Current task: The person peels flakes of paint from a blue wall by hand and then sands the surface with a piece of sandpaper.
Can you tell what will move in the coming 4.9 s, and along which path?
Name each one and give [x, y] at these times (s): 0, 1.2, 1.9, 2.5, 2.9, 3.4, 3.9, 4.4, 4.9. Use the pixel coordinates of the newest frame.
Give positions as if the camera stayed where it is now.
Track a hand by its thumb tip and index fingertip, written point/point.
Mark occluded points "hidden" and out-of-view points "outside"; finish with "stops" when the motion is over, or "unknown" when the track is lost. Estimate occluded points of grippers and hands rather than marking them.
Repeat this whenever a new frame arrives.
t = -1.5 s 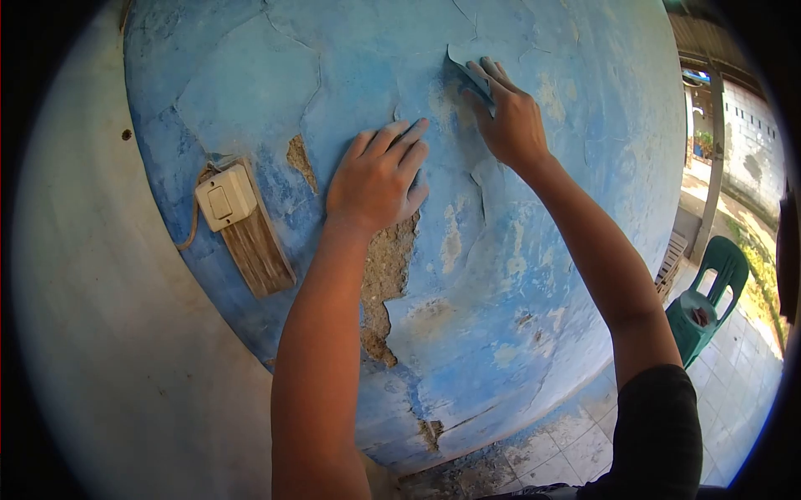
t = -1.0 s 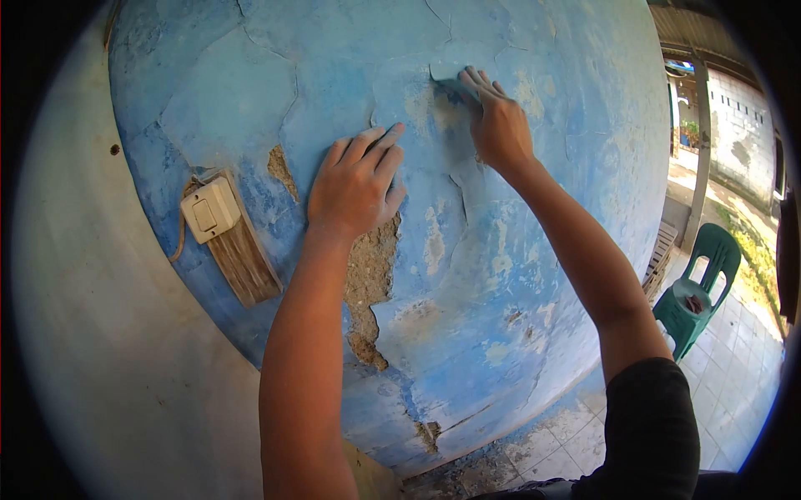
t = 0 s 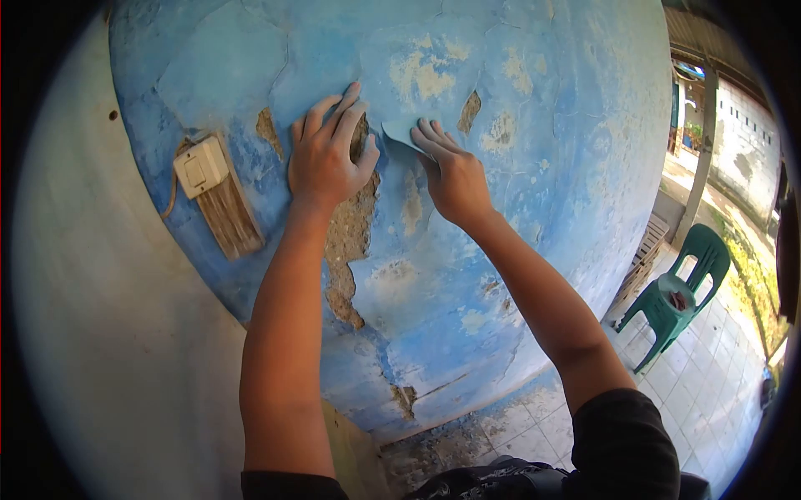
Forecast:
light blue piece of sandpaper: [412, 135] [422, 374] [431, 364] [428, 368] [427, 368] [423, 357] [416, 364] [406, 363] [408, 371]
left hand: [361, 139]/[364, 105] [418, 376]/[407, 366] [431, 377]/[414, 363] [424, 379]/[409, 361] [424, 382]/[412, 364] [414, 371]/[402, 356] [417, 372]/[416, 363] [405, 373]/[404, 369] [399, 374]/[398, 367]
right hand: [428, 153]/[421, 128] [436, 376]/[435, 338] [444, 367]/[441, 330] [438, 376]/[443, 366] [439, 375]/[438, 344] [433, 360]/[430, 352] [430, 360]/[428, 344] [426, 363]/[437, 340] [414, 373]/[415, 358]

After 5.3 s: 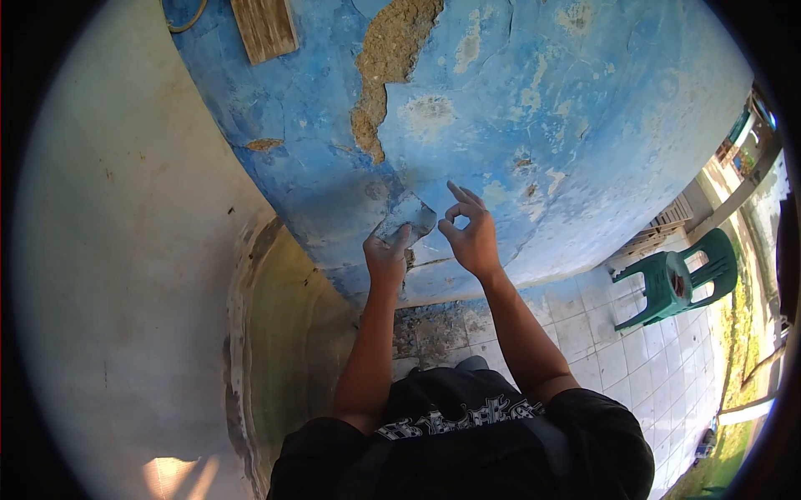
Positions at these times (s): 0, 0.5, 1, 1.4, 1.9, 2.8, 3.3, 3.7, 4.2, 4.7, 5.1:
light blue piece of sandpaper: [405, 221] [416, 224] [420, 224] [450, 177] [547, 60] outside outside outside outside outside outside
left hand: [407, 224]/[403, 218] [418, 225]/[414, 218] [421, 227]/[418, 222] [442, 182]/[436, 173] [542, 83]/[525, 71] outside outside outside outside outside outside
right hand: [440, 221]/[451, 221] [438, 232]/[449, 192] [444, 226]/[459, 179] [468, 186]/[464, 174] [553, 65]/[538, 55] outside outside outside outside outside outside

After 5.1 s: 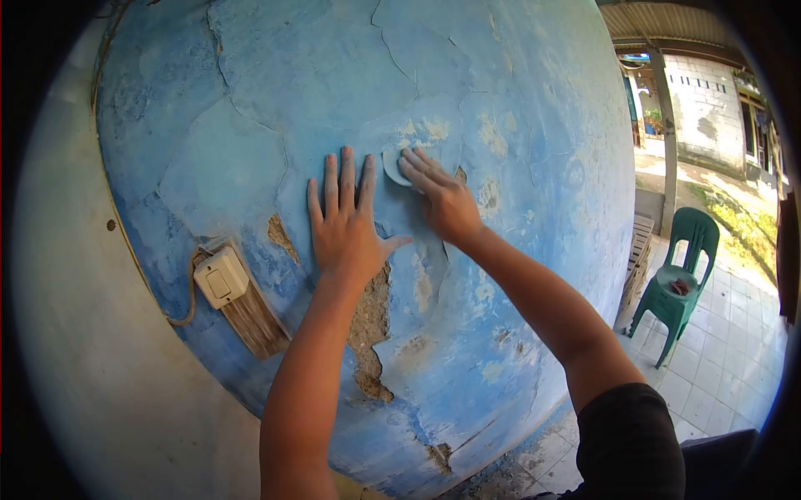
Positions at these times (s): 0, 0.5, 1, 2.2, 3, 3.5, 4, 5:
light blue piece of sandpaper: [405, 166] [431, 118] [398, 170] [394, 118] [375, 167] [379, 167] [387, 115] [398, 190]
left hand: [403, 238]/[370, 157] [395, 237]/[368, 149] [392, 234]/[363, 144] [379, 227]/[345, 135] unknown
right hand: [426, 186]/[406, 157] [435, 139]/[428, 108] [419, 175]/[402, 150] [399, 152]/[384, 120] [395, 183]/[374, 156] [402, 179]/[380, 156] [408, 143]/[389, 112] [416, 204]/[396, 184]

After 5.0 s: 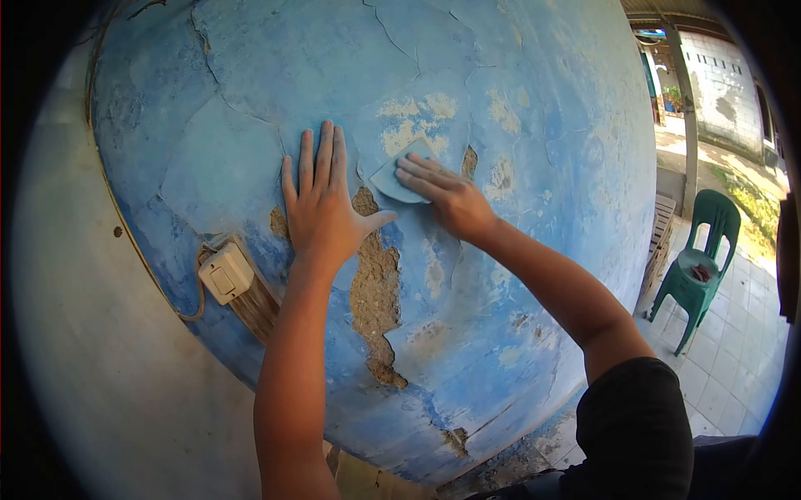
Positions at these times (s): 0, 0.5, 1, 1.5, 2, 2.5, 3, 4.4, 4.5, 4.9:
light blue piece of sandpaper: [403, 174] [436, 88] [414, 120] [404, 170] [423, 140] [451, 88] [441, 88] [389, 174] [398, 199] [406, 212]
right hand: [424, 188]/[400, 167] [452, 111]/[438, 82] [422, 141]/[413, 110] [427, 183]/[402, 166] [448, 148]/[422, 130] [469, 113]/[454, 84] [453, 111]/[444, 85] [416, 187]/[393, 168] [427, 206]/[403, 190] [429, 221]/[403, 208]

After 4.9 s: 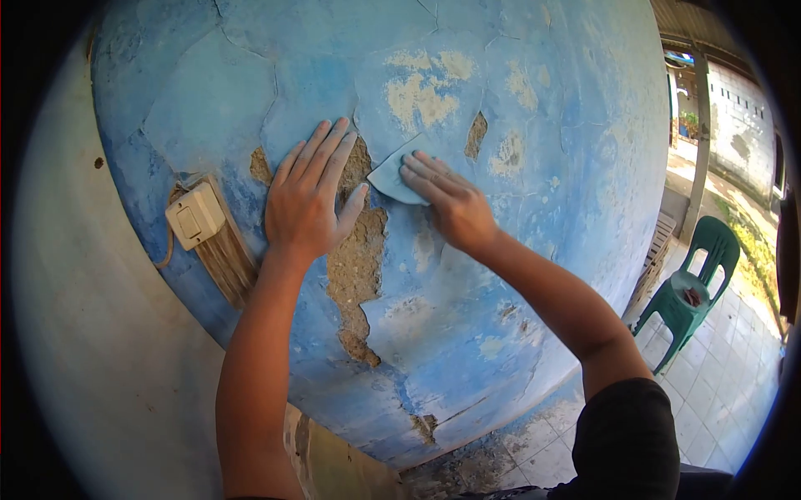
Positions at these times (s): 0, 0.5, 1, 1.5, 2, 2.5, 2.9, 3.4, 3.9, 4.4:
light blue piece of sandpaper: [402, 172] [411, 117] [426, 84] [446, 47] [450, 52] [395, 147] [389, 135] [396, 137] [417, 114] [415, 105]
left hand: [358, 182]/[352, 132] [357, 187]/[356, 138] [360, 155]/[358, 95] [378, 154]/[372, 55] [377, 161]/[372, 55] unknown
right hand: [426, 186]/[400, 167] [437, 132]/[412, 112] [453, 106]/[435, 79] [471, 74]/[452, 46] [463, 72]/[457, 42] [425, 149]/[408, 119] [415, 153]/[397, 126] [420, 156]/[396, 129] [449, 133]/[422, 110] [435, 135]/[410, 110]

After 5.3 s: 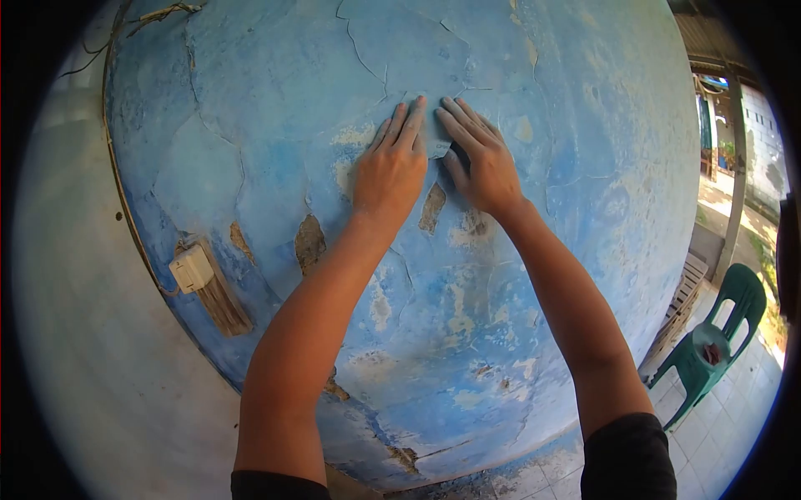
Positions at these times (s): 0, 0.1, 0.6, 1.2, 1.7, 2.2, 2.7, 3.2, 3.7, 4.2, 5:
light blue piece of sandpaper: [424, 129] [422, 128] [424, 136] [415, 132] [410, 159] [407, 149] [420, 150] [421, 138] [416, 105] [422, 127] [416, 135]
left hand: [411, 144]/[417, 114] [414, 148]/[422, 112] [417, 143]/[434, 109] [415, 145]/[428, 111] [410, 171]/[415, 138] [412, 163]/[417, 130] [419, 165]/[431, 132] [420, 149]/[432, 114] [412, 129]/[420, 91] [418, 145]/[422, 107] [411, 150]/[425, 118]
right hand: [445, 153]/[439, 108] [452, 152]/[458, 106] [470, 150]/[476, 116] [477, 147]/[475, 117] [473, 148]/[470, 116] [474, 148]/[467, 121] [475, 149]/[480, 138] [471, 150]/[479, 142] [471, 145]/[480, 107] [476, 144]/[483, 111] [476, 145]/[480, 115]

